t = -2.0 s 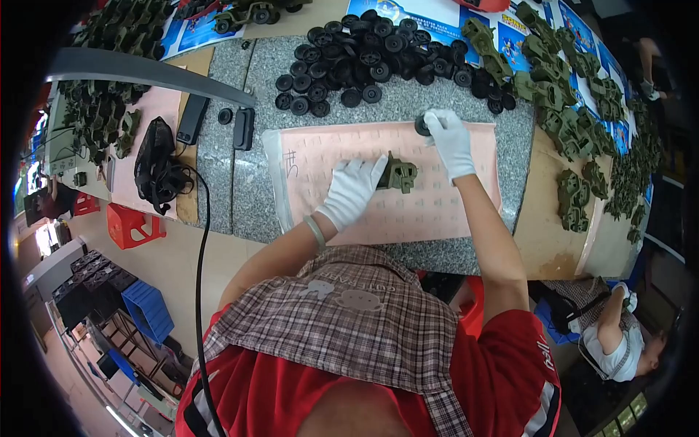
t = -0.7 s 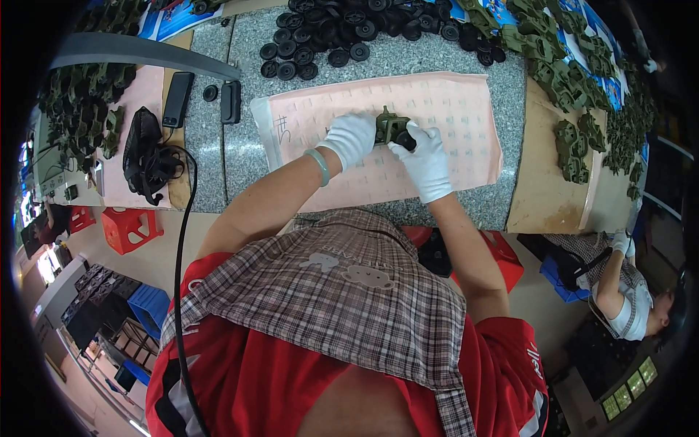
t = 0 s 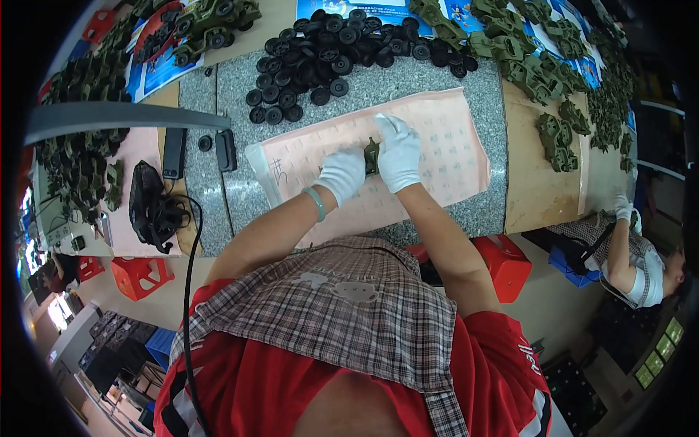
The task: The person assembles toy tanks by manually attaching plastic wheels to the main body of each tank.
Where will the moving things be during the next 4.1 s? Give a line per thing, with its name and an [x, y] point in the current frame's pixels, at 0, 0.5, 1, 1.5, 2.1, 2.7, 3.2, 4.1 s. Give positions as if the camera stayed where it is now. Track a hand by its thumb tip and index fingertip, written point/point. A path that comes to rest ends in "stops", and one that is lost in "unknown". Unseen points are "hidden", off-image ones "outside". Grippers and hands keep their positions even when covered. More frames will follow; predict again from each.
black plastic wheel: hidden hidden hidden [388, 177] [388, 178] [391, 167] [395, 165] [403, 160]
black plastic wheel: [471, 63] [471, 63] [471, 63] [470, 68] [447, 64] [425, 132] [396, 166] [350, 182]
left hand: [356, 160]/[354, 155] [356, 171]/[353, 164] [356, 171]/[350, 165] [355, 171]/[349, 165] [357, 174]/[350, 168] [362, 174]/[352, 154] [339, 193]/[339, 144] [344, 175]/[341, 157]
right hand: [386, 135]/[381, 115] [376, 140]/[379, 124] [367, 137]/[369, 123] [437, 71]/[456, 56] [443, 61]/[453, 54] [413, 136]/[419, 123] [386, 177]/[396, 148] [345, 193]/[348, 168]

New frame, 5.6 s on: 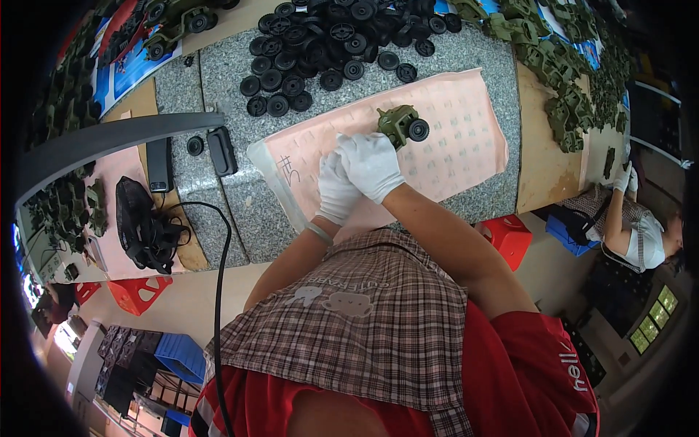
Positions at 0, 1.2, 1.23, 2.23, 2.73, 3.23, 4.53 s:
green toy vehicle body: [382, 133] [377, 132] [378, 132] [382, 166] [379, 167] [381, 174] [361, 162]
black plastic wheel: [406, 73] [406, 73] [406, 73] [406, 73] [406, 73] [406, 73] [421, 127]
left hand: [363, 168]/[355, 152] [361, 168]/[350, 148] [361, 166]/[351, 146] [377, 181]/[366, 146] [382, 180]/[364, 159] [389, 182]/[372, 160] [336, 179]/[345, 155]
right hand: [343, 153]/[342, 137] [333, 159]/[333, 143] [333, 158]/[333, 142] [412, 119]/[405, 111] [382, 130]/[376, 124] [377, 161]/[378, 155] [422, 110]/[424, 111]

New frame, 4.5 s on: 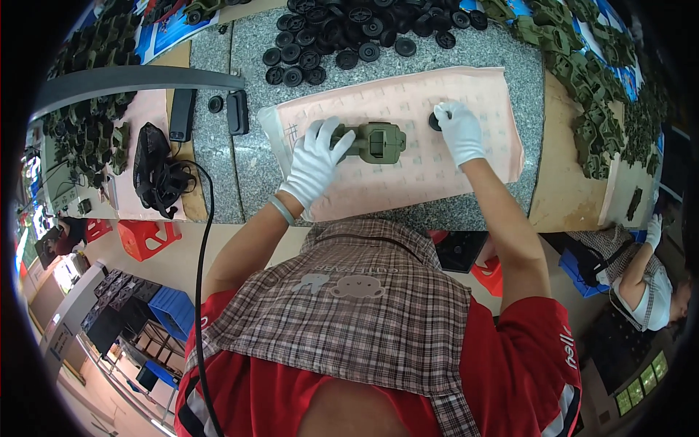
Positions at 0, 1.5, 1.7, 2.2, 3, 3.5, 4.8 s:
green toy vehicle body: [366, 142] [379, 122] [378, 120] [375, 126] [368, 136] [363, 126] [383, 137]
black plastic wheel: [436, 121] [402, 128] [403, 128] hidden hidden [368, 102] hidden
black plastic wheel: [405, 47] [405, 47] [405, 47] [405, 47] [405, 47] [405, 47] [411, 135]
left hand: [339, 155]/[350, 132] [359, 142]/[363, 111] [362, 141]/[363, 111] [367, 139]/[368, 116] [373, 141]/[368, 121] [379, 149]/[347, 118] [370, 141]/[366, 123]
right hand: [438, 103]/[442, 106] [402, 138]/[400, 111] [397, 136]/[408, 111] [391, 88]/[382, 68] [366, 120]/[355, 108] [401, 46]/[407, 33] [406, 148]/[408, 118]

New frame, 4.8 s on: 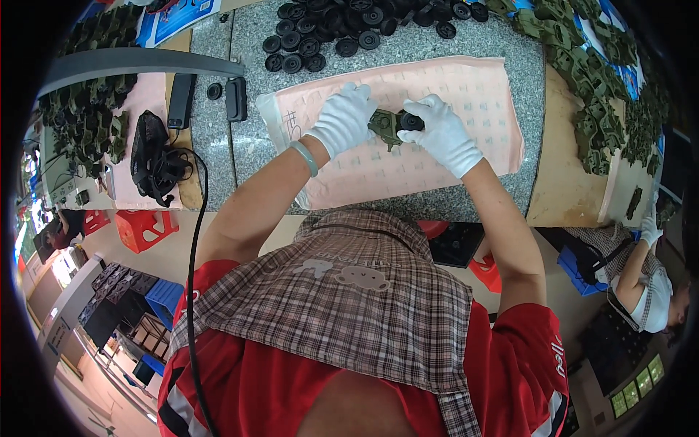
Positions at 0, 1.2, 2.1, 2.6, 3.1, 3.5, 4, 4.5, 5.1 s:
green toy vehicle body: [382, 125] [396, 123] [409, 125] [397, 127] [256, 21] [274, 8] stops
green toy vehicle body: outside outside outside outside outside outside outside [411, 88] [391, 104]
black plastic wheel: [411, 122] hidden hidden hidden [234, 3] outside stops
left hand: [369, 129]/[365, 111] [359, 95]/[351, 97] [391, 114]/[391, 103] [380, 121]/[377, 108] [265, 21]/[251, 31] [297, 32]/[269, 8] [359, 118]/[360, 96] [409, 91]/[396, 77] [386, 133]/[372, 95]
right hand: [405, 136]/[407, 105] [405, 93]/[400, 81] [416, 80]/[410, 78] [395, 105]/[394, 101] [457, 125]/[455, 113] [513, 44]/[520, 29] [489, 4]/outside [401, 134]/[420, 105] [442, 25]/[455, 26]

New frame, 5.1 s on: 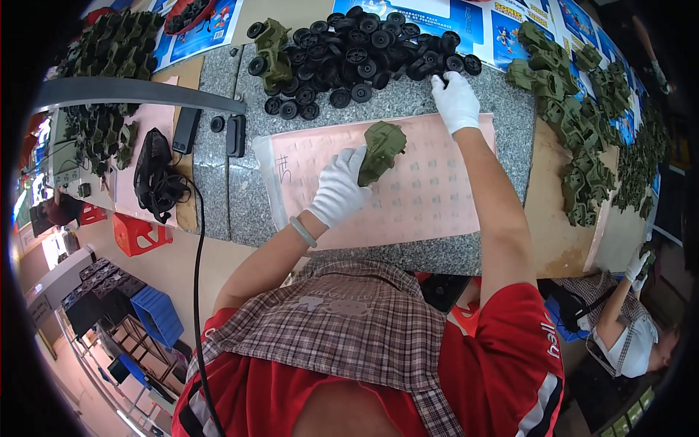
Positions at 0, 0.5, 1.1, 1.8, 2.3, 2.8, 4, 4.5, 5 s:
green toy vehicle body: [375, 158] [380, 165] [372, 168] [369, 165] [372, 164] [369, 167] [371, 165] [364, 167] [357, 175]
black plastic wheel: [440, 81] [427, 161] [433, 165] [398, 174] [399, 171] hidden [398, 168] [392, 173] [384, 146]
black plastic wheel: [454, 63] [454, 63] [454, 63] [454, 63] [454, 63] [454, 63] [454, 63] [431, 72] [449, 176]
left hand: [368, 185]/[359, 148] [359, 185]/[373, 155] [353, 184]/[365, 154] [356, 178]/[356, 159] [361, 181]/[354, 162] [358, 181]/[359, 161] [363, 184]/[355, 164] [363, 182]/[354, 143] [379, 159]/[377, 131]
right hand: [434, 78]/[447, 79] [436, 154]/[441, 146] [426, 171]/[435, 152] [393, 185]/[397, 156] [387, 172]/[412, 155] [377, 144]/[374, 129] [405, 116]/[417, 107] [421, 75]/[440, 61] [436, 178]/[452, 166]

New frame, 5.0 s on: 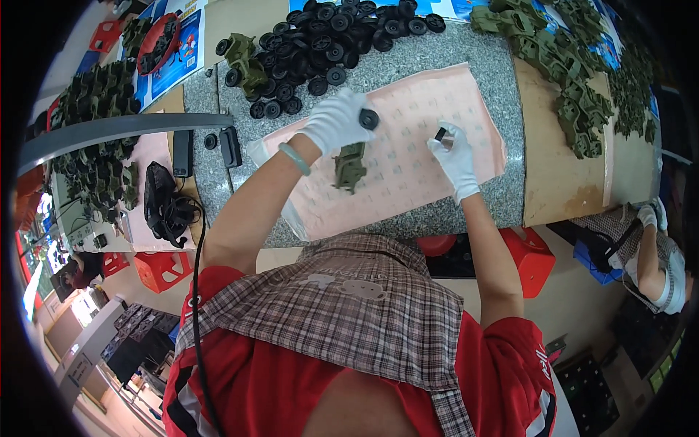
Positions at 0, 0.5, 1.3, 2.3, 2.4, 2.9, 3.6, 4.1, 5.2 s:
green toy vehicle body: [351, 153] [364, 121] [371, 153] [377, 152] [378, 152] [375, 151] [375, 155] [369, 151] [386, 154]
black plastic wheel: [442, 134] [420, 134] [383, 141] [391, 136] [404, 123] [408, 115] [388, 139] [381, 139] hidden
left hand: [369, 133]/[360, 108] [360, 136]/[349, 103] [369, 166]/[358, 147] [371, 162]/[363, 147] [371, 161]/[364, 146] [368, 158]/[363, 146] [367, 159]/[365, 147] [360, 153]/[358, 148] [379, 153]/[374, 146]
right hand: [430, 139]/[443, 124] [415, 142]/[414, 118] [389, 147]/[376, 125] [403, 134]/[385, 124] [405, 126]/[389, 108] [407, 106]/[394, 109] [386, 153]/[377, 131] [369, 121]/[369, 99] [380, 115]/[381, 123]

